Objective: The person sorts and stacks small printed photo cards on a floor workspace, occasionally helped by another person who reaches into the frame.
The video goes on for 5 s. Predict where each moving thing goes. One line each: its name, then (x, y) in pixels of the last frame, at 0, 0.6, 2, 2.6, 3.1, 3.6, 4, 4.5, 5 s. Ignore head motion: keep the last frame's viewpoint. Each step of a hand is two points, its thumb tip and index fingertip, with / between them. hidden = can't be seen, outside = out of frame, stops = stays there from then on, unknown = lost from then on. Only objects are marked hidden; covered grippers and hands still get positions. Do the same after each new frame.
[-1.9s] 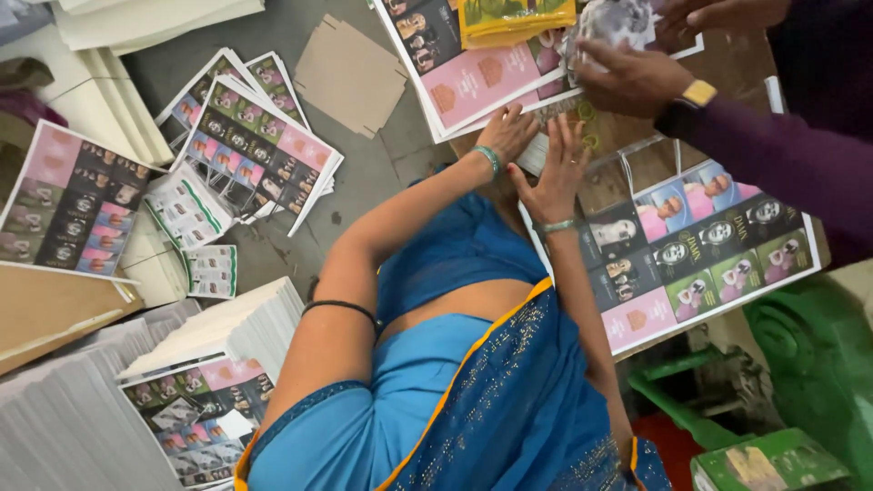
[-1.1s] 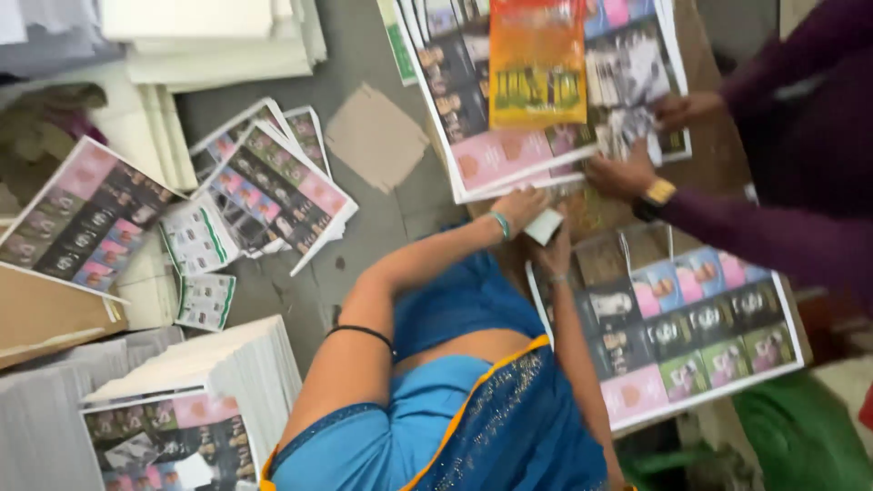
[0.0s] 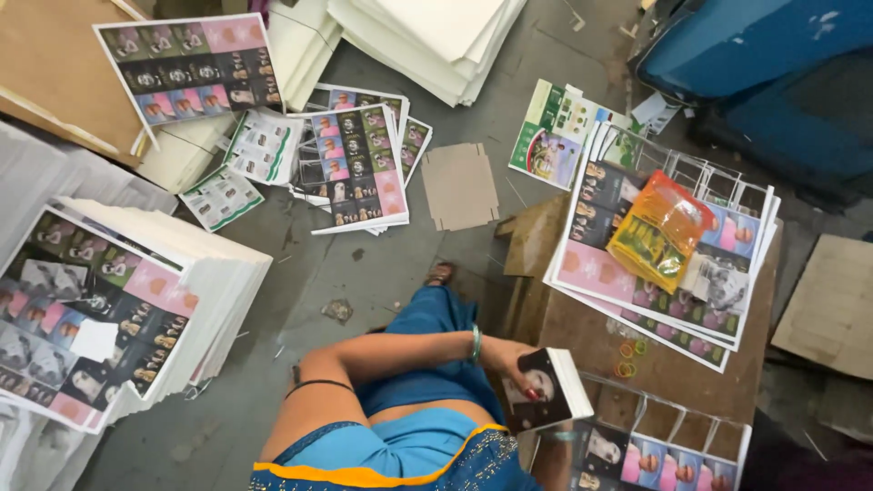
stack of small printed photo cards: (548, 389) (519, 397) (559, 430) (649, 410) (653, 432) (626, 416) (634, 431) (613, 451) (616, 434)
left hand: (528, 396)/(554, 382) (506, 399)/(525, 395) (555, 421)/(550, 422) (632, 379)/(636, 403) (646, 404)/(639, 416) (620, 401)/(611, 404) (625, 425)/(619, 421) (597, 454)/(598, 413) (573, 430)/(565, 391)
right hand: (570, 364)/(567, 345) (531, 363)/(540, 345) (559, 462)/(557, 448) outside/(643, 487) outside/(655, 481) outside/(629, 457) (607, 475)/(615, 454) (601, 463)/(630, 458) (600, 460)/(657, 454)

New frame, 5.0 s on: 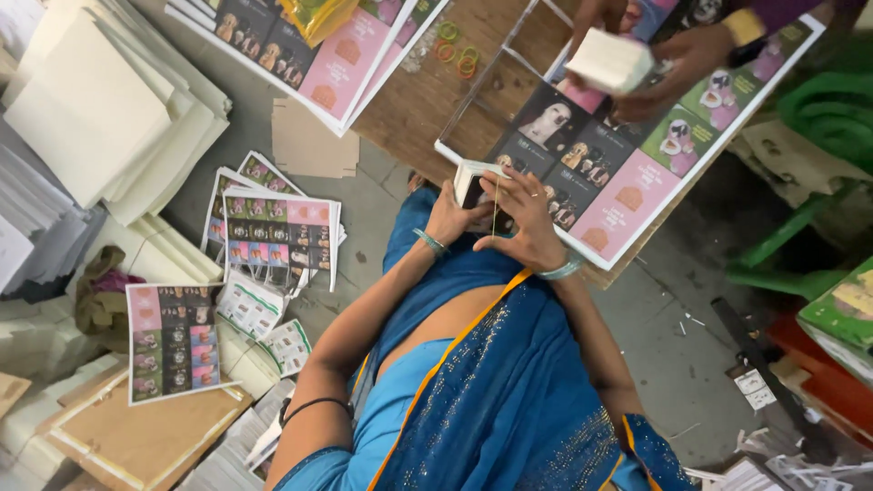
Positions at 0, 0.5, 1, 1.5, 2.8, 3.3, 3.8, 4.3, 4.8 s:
stack of small printed photo cards: (477, 191) (451, 162) (416, 144) (495, 190) (482, 197) (441, 98) (446, 110) (477, 116) (457, 118)
left hand: (492, 205)/(462, 188) (428, 157)/(446, 155) (400, 161)/(420, 142) (491, 222)/(472, 171) (479, 214)/(469, 165) (419, 146)/(393, 90) (446, 151)/(417, 87) (476, 137)/(480, 85) (458, 148)/(444, 80)
right hand: (475, 247)/(484, 177) (488, 237)/(487, 248) (575, 179)/(541, 151) (506, 233)/(522, 165) (497, 209)/(496, 169) (457, 129)/(465, 77) (455, 127)/(479, 46) (475, 134)/(486, 94) (449, 129)/(481, 58)

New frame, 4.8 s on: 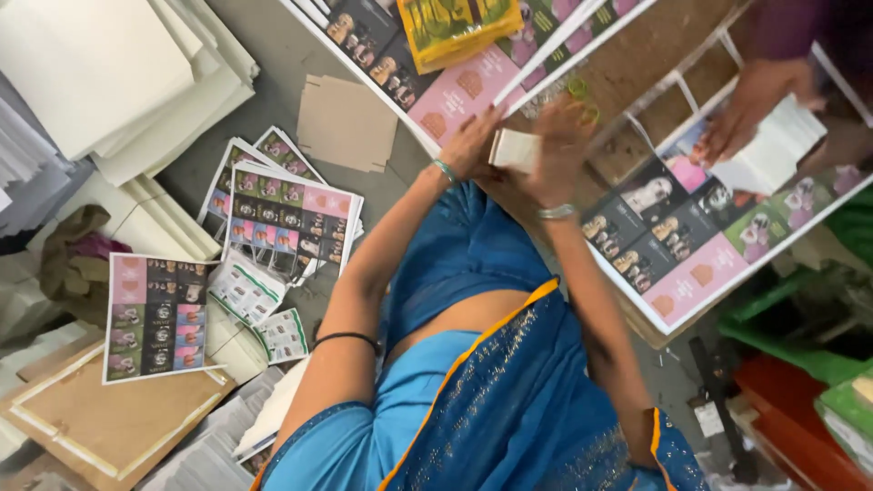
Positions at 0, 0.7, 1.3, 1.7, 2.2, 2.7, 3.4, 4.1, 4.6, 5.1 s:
stack of small printed photo cards: (514, 150) (519, 136) (514, 141) (512, 125) (493, 137) (508, 127) (481, 127) (518, 148) (513, 133) (525, 143)
left hand: (496, 172)/(500, 106) (505, 138)/(525, 116) (500, 139)/(521, 113) (496, 149)/(479, 93) (477, 144)/(470, 109) (492, 144)/(503, 100) (480, 143)/(482, 95) (501, 137)/(520, 113) (484, 161)/(483, 93) (506, 161)/(526, 116)
right hand: (505, 159)/(553, 101) (502, 155)/(522, 124) (508, 153)/(522, 122) (506, 161)/(515, 127) (492, 163)/(515, 105) (503, 148)/(517, 109) (482, 150)/(497, 97) (522, 156)/(539, 115) (497, 168)/(528, 97) (516, 156)/(528, 121)

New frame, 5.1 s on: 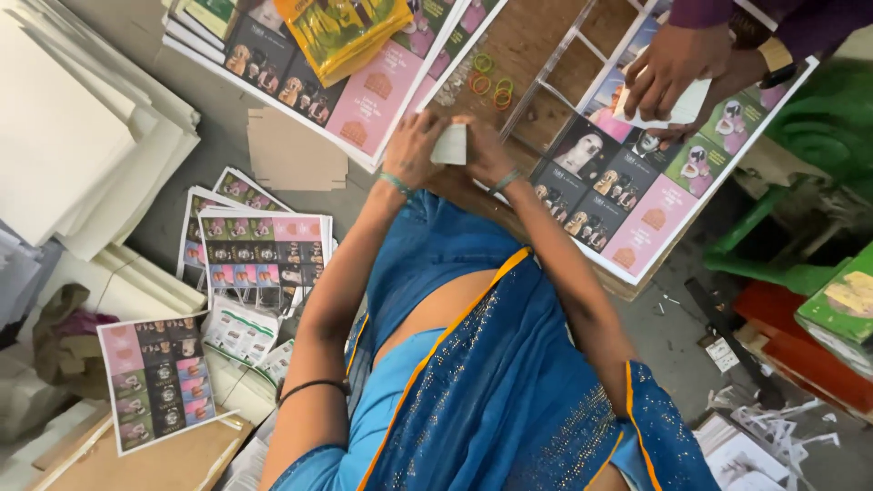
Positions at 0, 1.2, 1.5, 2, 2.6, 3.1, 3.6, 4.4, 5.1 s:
stack of small printed photo cards: (449, 143) (479, 157) (523, 187) (593, 204) (589, 175) (605, 144) (601, 142) (612, 139) (584, 181)
left hand: (440, 163)/(446, 116) (475, 172)/(447, 118) (507, 215)/(493, 151) (526, 244)/(540, 190) (506, 248)/(513, 239) (521, 247)/(530, 239) (525, 243)/(532, 238) (534, 242)/(541, 232) (538, 251)/(546, 243)
right hand: (452, 154)/(452, 119) (484, 181)/(495, 145) (516, 215)/(551, 163) (609, 226)/(558, 204) (593, 180)/(583, 179) (617, 157)/(603, 159) (611, 159)/(601, 158) (602, 159)/(628, 151) (615, 209)/(673, 170)

